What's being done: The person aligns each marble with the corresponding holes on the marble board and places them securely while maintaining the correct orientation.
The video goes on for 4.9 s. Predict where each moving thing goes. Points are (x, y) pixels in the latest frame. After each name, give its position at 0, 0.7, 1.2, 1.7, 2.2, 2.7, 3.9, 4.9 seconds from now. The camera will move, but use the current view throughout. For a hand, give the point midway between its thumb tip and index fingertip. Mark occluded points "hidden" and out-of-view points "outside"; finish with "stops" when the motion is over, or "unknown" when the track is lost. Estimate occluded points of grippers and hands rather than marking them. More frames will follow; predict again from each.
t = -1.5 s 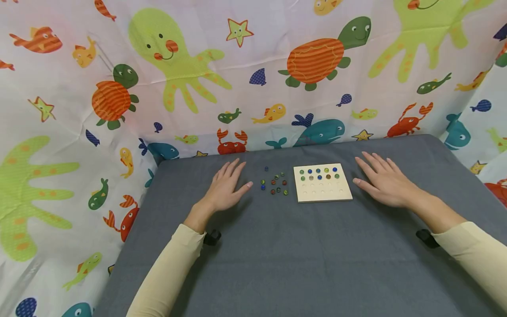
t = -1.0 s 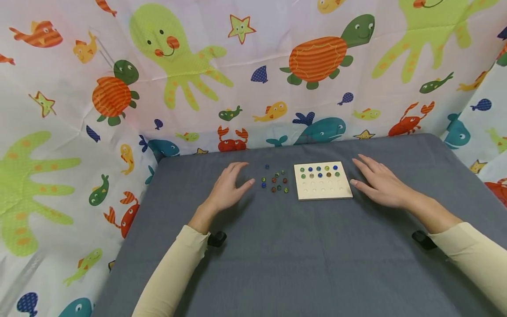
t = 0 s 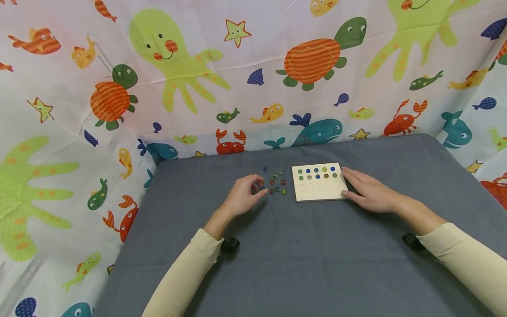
yellow-green marble: (284, 192) (284, 192) (284, 192) (284, 191) (284, 191) (285, 192) (292, 184) (311, 183)
left hand: (268, 186) (279, 189) (285, 191) (287, 192) (289, 193) (288, 192) (296, 185) (314, 184)

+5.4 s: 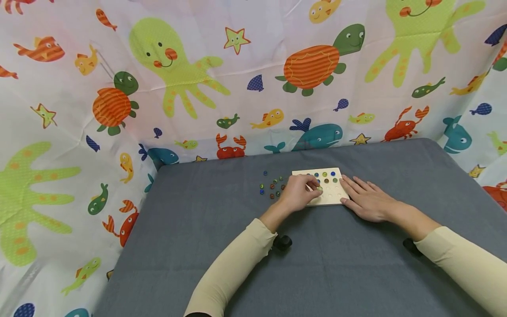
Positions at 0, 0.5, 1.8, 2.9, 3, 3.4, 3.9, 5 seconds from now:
yellow-green marble: (319, 188) (326, 188) (336, 187) stops
left hand: (322, 189) (328, 187) (338, 186) (332, 187) (330, 187) (317, 188) (299, 190) (276, 196)

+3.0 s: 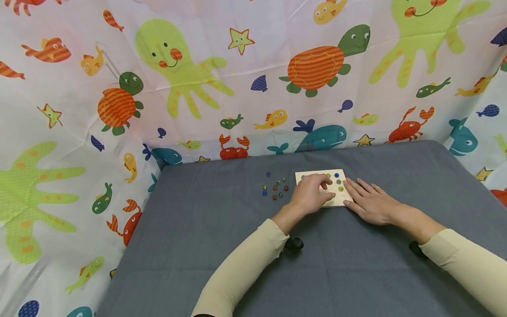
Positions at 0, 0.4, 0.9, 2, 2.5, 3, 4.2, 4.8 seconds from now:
red marble: (275, 197) (275, 197) (275, 197) (275, 197) (274, 197) (275, 198) (288, 195) (300, 194)
left hand: (334, 188) (320, 189) (302, 191) (279, 197) (279, 197) (279, 199) (292, 195) (302, 194)

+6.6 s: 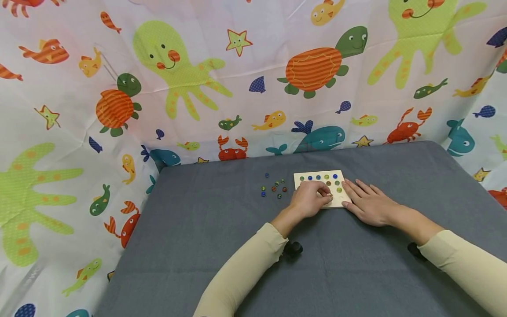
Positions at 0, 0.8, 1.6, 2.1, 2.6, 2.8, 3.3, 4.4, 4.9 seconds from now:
red marble: (329, 195) (340, 196) stops
left hand: (332, 195) (341, 194) (339, 195) (320, 197) (301, 198) (294, 196) (281, 194) (284, 195) (285, 195)

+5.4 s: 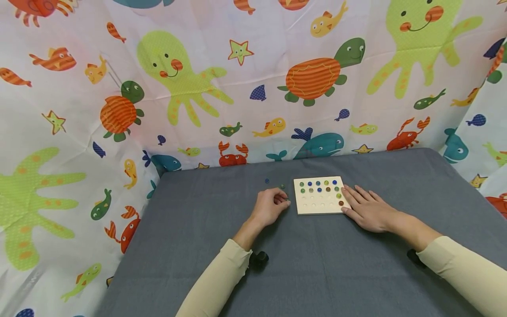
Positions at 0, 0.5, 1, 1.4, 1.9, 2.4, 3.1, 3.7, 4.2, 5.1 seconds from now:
dark green marble: (287, 200) (295, 199) (309, 197) (320, 197) (327, 195) stops
left hand: (291, 200) (299, 199) (312, 197) (323, 197) (330, 195) (332, 194) (332, 195) (321, 196) (298, 196) (268, 199)

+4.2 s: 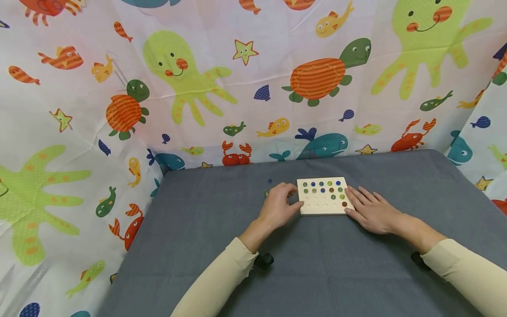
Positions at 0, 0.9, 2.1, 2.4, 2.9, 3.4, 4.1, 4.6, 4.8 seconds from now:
blue marble: (267, 200) (267, 200) (267, 199) (267, 200) (268, 199) (271, 198) (281, 197) (288, 197) (292, 196)
left hand: (301, 197) (271, 200) (271, 198) (271, 200) (271, 200) (275, 198) (284, 198) (291, 197) (295, 198)

